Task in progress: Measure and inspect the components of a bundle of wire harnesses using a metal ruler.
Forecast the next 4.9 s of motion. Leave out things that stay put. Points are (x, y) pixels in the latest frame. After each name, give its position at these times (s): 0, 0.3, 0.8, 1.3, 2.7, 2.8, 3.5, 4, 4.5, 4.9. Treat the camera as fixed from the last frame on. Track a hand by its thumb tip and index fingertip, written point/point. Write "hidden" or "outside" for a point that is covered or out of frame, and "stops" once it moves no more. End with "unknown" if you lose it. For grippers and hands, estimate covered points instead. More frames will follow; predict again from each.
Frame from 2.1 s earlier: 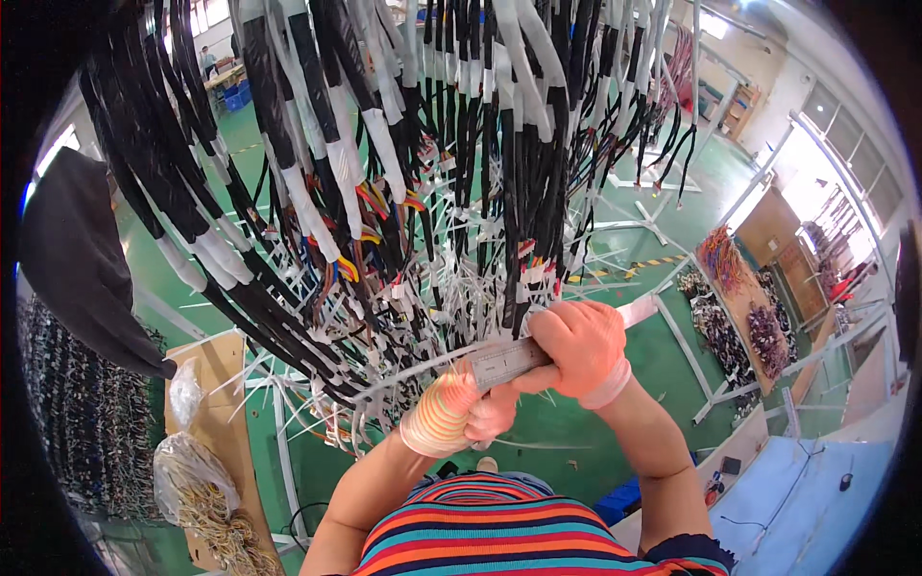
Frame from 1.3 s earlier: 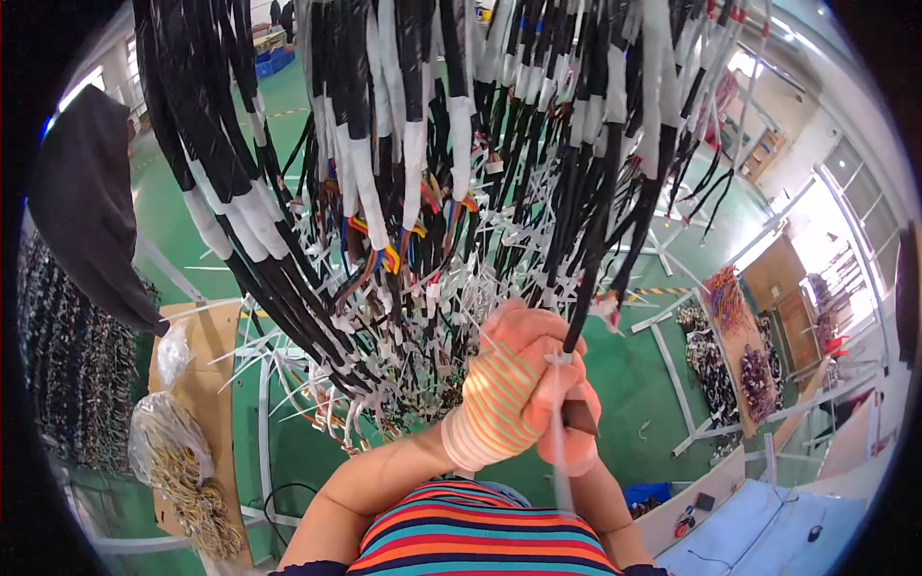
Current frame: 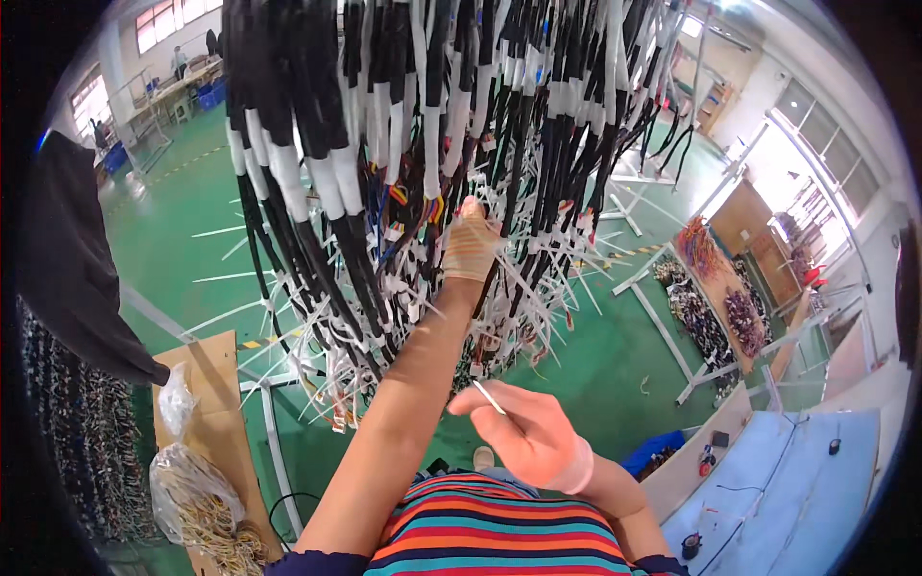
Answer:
metal ruler: (490, 399) (508, 296) (523, 306) (510, 332) (510, 338) (511, 340) (521, 333) (550, 315) (558, 319) (536, 350)
black wire harness with white ties: (473, 202) (465, 242) (475, 254) (505, 255) (515, 263) (518, 264) (530, 270) (543, 273) hidden hidden
black wire harness with white ties: hidden hidden hidden hidden hidden hidden hidden hidden (512, 256) (533, 286)
left hand: (500, 223)/(479, 211) (494, 264)/(483, 247) (504, 276)/(516, 277) (501, 257)/(513, 284) (516, 290)/(518, 265) (513, 288)/(517, 265) (499, 285)/(521, 252) (476, 253)/(476, 226) (515, 282)/(514, 272) (524, 309)/(527, 291)
right hand: (487, 415)/(467, 400) (504, 294)/(513, 259) (502, 307)/(507, 294) (497, 318)/(500, 317) (492, 333)/(493, 315) (495, 332)/(496, 316) (507, 332)/(503, 324) (529, 313)/(527, 316) (544, 315)/(547, 305) (500, 343)/(514, 321)

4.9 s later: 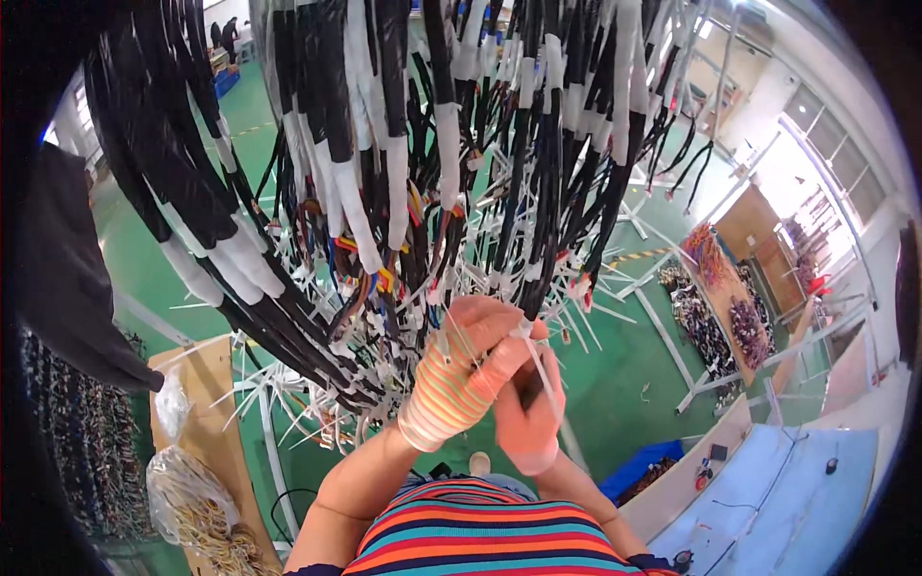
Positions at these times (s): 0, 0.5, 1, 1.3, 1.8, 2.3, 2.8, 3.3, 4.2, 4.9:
metal ruler: (529, 386) (523, 392) (538, 395) (534, 391) (556, 391) (578, 391) (486, 287) (526, 332) (477, 351) (528, 301)
black wire harness with white ties: hidden hidden hidden hidden hidden hidden (472, 227) (500, 275) (475, 270) (539, 255)
left hand: (515, 348)/(520, 329) (525, 342)/(537, 324) (528, 336)/(542, 346) (524, 342)/(538, 333) (545, 350)/(550, 328) (454, 232)/(444, 215) (476, 237)/(477, 230) (494, 306)/(503, 291) (469, 292)/(471, 277) (462, 242)/(452, 221)
right hand: (490, 377)/(506, 354) (496, 379)/(492, 373) (510, 381)/(495, 370) (502, 382)/(491, 377) (484, 372)/(485, 360) (537, 377)/(529, 367) (473, 300)/(469, 262) (505, 327)/(508, 307) (458, 350)/(460, 308) (516, 307)/(531, 270)

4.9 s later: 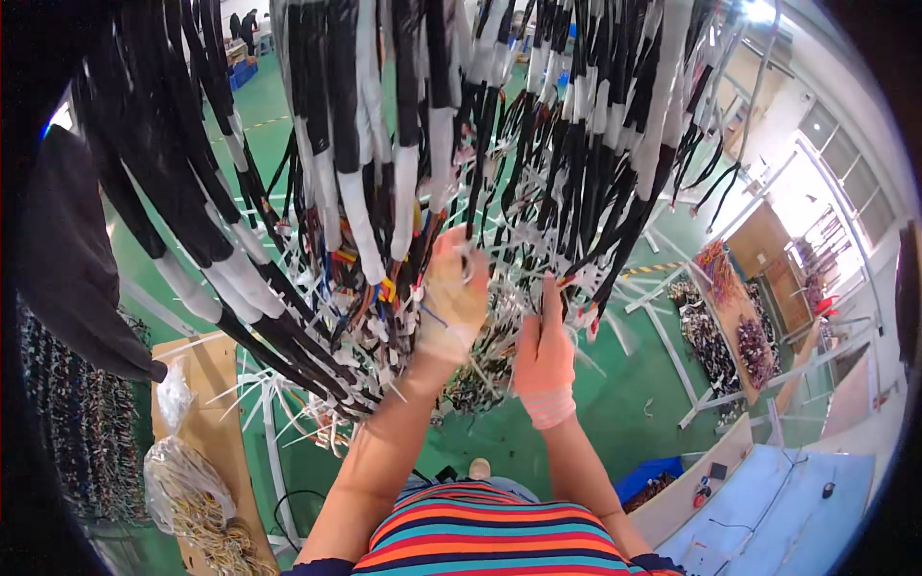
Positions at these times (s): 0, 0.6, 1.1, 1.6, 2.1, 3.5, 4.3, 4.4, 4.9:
metal ruler: (543, 317) (577, 331) (560, 367) (540, 361) (536, 358) (524, 367) (515, 293) (522, 294) (544, 296)
black wire harness with white ties: hidden (507, 299) (503, 311) (488, 309) (490, 310) (500, 297) hidden hidden hidden
left hand: (481, 254)/(471, 232) (514, 333)/(523, 338) (507, 343)/(511, 344) (498, 345)/(504, 340) (499, 347)/(504, 339) (529, 329)/(517, 307) (522, 314)/(520, 273) (470, 289)/(476, 262) (503, 278)/(499, 272)
right hand: (532, 322)/(548, 286) (571, 327)/(564, 299) (533, 363)/(550, 346) (515, 363)/(518, 352) (509, 358)/(526, 352) (499, 361)/(512, 352) (503, 291)/(513, 252) (526, 283)/(522, 271) (528, 289)/(527, 262)

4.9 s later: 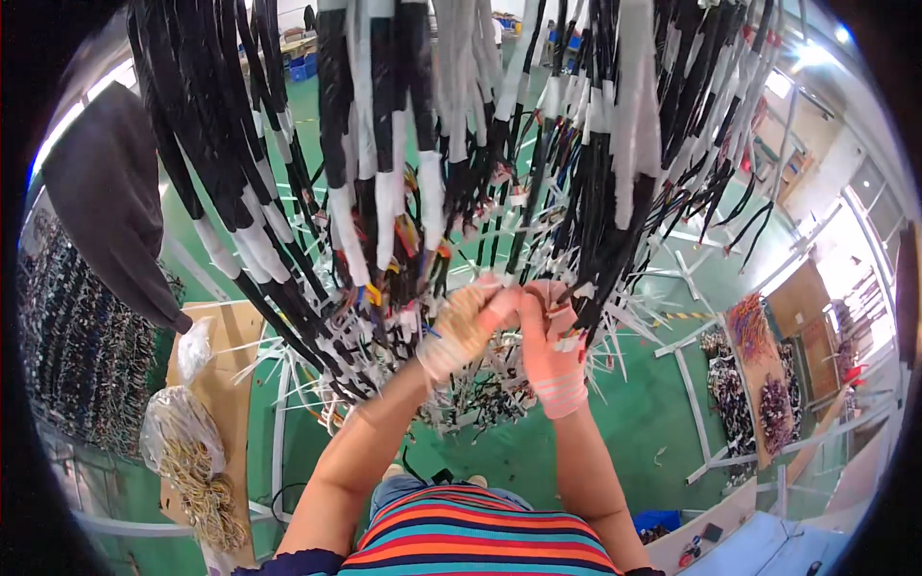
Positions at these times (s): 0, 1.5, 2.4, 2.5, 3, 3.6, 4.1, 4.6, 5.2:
metal ruler: (546, 317) (542, 367) (498, 366) (495, 355) (502, 325) (500, 318) (509, 329) (478, 338) (528, 338)
black wire harness with white ties: (509, 278) (542, 319) hidden hidden hidden hidden hidden hidden hidden
black wire harness with white ties: hidden hidden (485, 286) (484, 287) (488, 285) (489, 281) (490, 278) (483, 276) (526, 301)
left hand: (509, 292)/(508, 287) (494, 261)/(484, 249) (475, 310)/(488, 299) (476, 312)/(486, 296) (482, 337)/(484, 299) (487, 321)/(487, 318) (488, 312)/(490, 293) (473, 279)/(488, 298) (492, 243)/(475, 228)
right hand: (531, 307)/(535, 281) (522, 359)/(515, 361) (482, 364)/(502, 352) (466, 345)/(490, 334) (478, 308)/(504, 310) (481, 302)/(503, 304) (480, 325)/(499, 310) (466, 325)/(477, 328) (509, 321)/(516, 327)

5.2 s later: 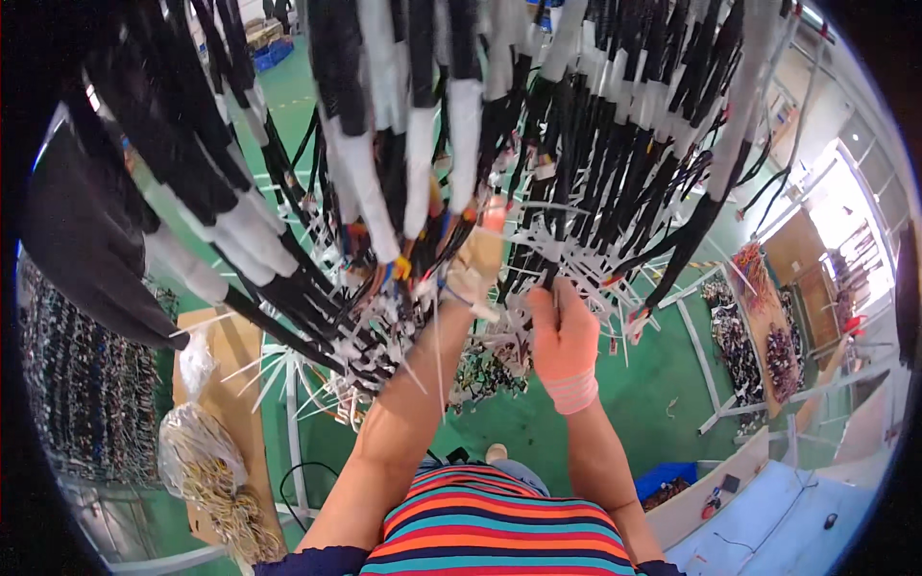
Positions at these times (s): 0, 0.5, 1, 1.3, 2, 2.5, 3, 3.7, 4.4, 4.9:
metal ruler: (556, 310) (536, 326) (513, 290) (502, 282) (470, 330) hidden hidden (611, 413) (662, 344) (716, 379)
black wire harness with white ties: hidden (477, 255) (469, 258) (460, 251) (451, 238) (411, 202) hidden hidden hidden hidden
black wire harness with white ties: hidden hidden hidden hidden hidden hidden hidden hidden (587, 341) (658, 437)
left hand: (503, 210)/(481, 196) (491, 272)/(490, 272) (478, 274)/(481, 267) (464, 274)/(470, 271) (441, 262)/(445, 255) (406, 224)/(397, 208) (425, 199)/(452, 177) (527, 299)/(517, 256) (597, 335)/(591, 336) (668, 450)/(664, 443)
right hand: (535, 294)/(541, 299) (516, 342)/(520, 331) (488, 286)/(506, 271) (475, 278)/(493, 267) (439, 322)/(446, 291) (415, 297)/(421, 263) (478, 342)/(483, 331) (606, 347)/(588, 322) (662, 364)/(655, 377) (724, 379)/(708, 392)

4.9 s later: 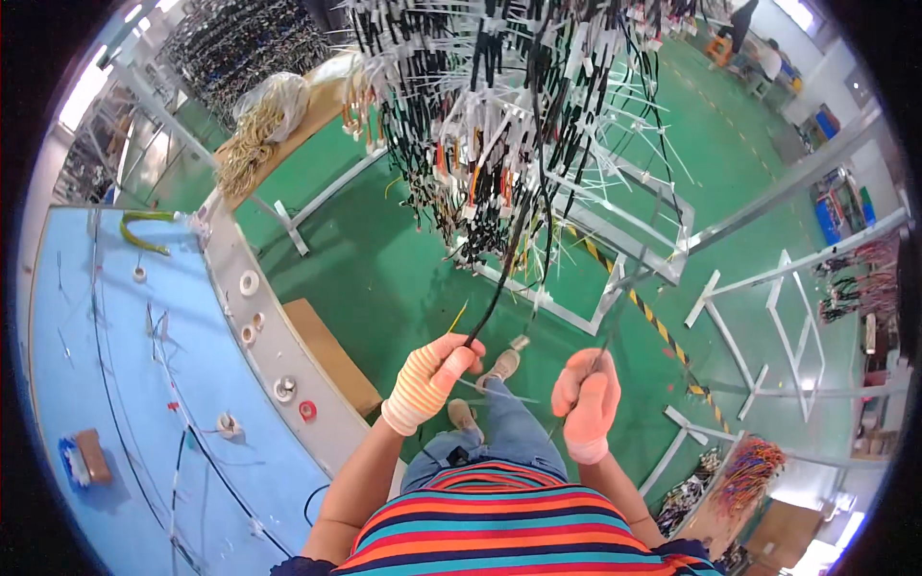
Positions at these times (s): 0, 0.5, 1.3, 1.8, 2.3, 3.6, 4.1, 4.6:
metal ruler: (595, 360) (532, 352) (673, 334) (577, 386) (565, 374) (537, 361) (521, 366) (525, 366)
black wire harness with white ties: (478, 328) (478, 393) (499, 407) (496, 415) (507, 421) (481, 430) (468, 436) (472, 435)
left hand: (467, 353)/(479, 353) (461, 426)/(474, 414) (461, 431)/(490, 408) (482, 450)/(487, 426) (495, 458)/(501, 436) (472, 468)/(484, 451) stops
right hand: (601, 369)/(573, 366) (516, 393)/(522, 405) (673, 341)/(651, 332) (596, 394)/(549, 390) (555, 383)/(554, 392) (523, 381)/(522, 385) (510, 392)/(509, 392) (516, 390)/(514, 390)

